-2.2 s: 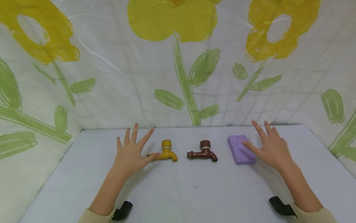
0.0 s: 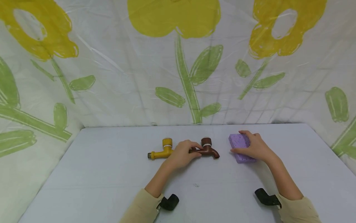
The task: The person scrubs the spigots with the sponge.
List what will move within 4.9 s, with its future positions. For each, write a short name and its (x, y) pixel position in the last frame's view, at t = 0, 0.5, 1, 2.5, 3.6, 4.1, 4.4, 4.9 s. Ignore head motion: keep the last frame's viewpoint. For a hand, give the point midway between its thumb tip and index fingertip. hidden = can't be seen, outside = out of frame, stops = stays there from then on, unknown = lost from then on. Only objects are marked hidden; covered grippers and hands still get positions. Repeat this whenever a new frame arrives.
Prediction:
brown spigot: (207, 151) (207, 150) (209, 145) (207, 136) (205, 135) (205, 135) (205, 135) (207, 139)
purple sponge: (242, 148) (242, 148) (241, 146) (226, 143) (225, 141) (223, 141) stops
left hand: (200, 152) (199, 150) (198, 148) (194, 141) (194, 140) (194, 140) (195, 140) (197, 143)
right hand: (235, 142) (235, 141) (236, 140) (222, 137) (220, 137) (219, 136) stops

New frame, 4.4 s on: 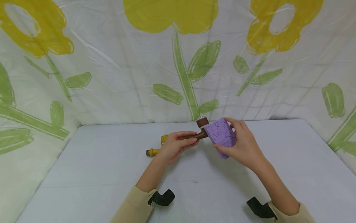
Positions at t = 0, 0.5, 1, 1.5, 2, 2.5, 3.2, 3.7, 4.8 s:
brown spigot: (204, 132) (205, 136) (206, 136) (208, 135) (204, 132) (203, 131) (202, 122) (202, 121) (195, 129)
purple sponge: (221, 137) (220, 136) (220, 134) (223, 132) (219, 135) (219, 136) (213, 139) (212, 139) (208, 141)
left hand: (193, 137) (195, 140) (197, 140) (197, 140) (195, 136) (193, 135) (193, 135) (194, 135) (189, 126)
right hand: (218, 132) (218, 131) (218, 129) (217, 128) (215, 132) (214, 133) (209, 136) (209, 137) (205, 143)

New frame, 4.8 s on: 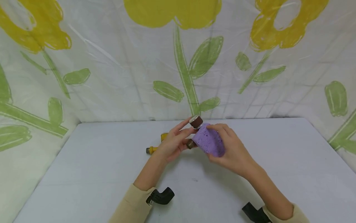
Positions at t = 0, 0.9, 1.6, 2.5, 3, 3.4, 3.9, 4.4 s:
brown spigot: (196, 127) (192, 130) (191, 132) (186, 134) (191, 133) (194, 133) stops
purple sponge: (209, 140) (206, 147) (207, 148) (208, 148) (221, 137) (228, 133) (224, 133) (225, 136)
right hand: (206, 142) (201, 147) (202, 146) (202, 146) (217, 134) (224, 126) stops

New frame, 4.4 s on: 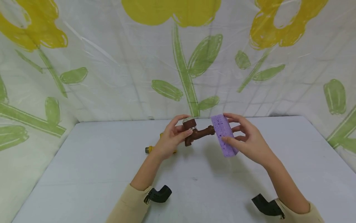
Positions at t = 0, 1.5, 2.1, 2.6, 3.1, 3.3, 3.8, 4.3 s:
purple sponge: (224, 135) (224, 132) (213, 136) (212, 137) (211, 140) stops
right hand: (221, 126) (218, 129) (206, 137) stops

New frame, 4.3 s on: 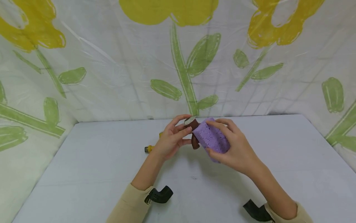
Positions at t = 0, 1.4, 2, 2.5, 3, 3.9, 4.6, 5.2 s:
purple sponge: (211, 139) (214, 137) (216, 137) (216, 137) (220, 144) (222, 144) (217, 132) (214, 134)
right hand: (205, 137) (208, 137) (210, 138) (210, 138) (213, 136) (216, 134) (218, 125) (215, 129)

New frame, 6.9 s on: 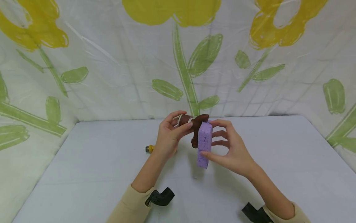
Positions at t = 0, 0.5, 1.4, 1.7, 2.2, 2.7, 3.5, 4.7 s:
purple sponge: (205, 145) (204, 145) (209, 141) (205, 147) (208, 144) (206, 153) (209, 145) (209, 146)
right hand: (206, 139) (206, 138) (211, 134) (204, 141) (209, 136) (205, 145) (209, 138) (208, 136)

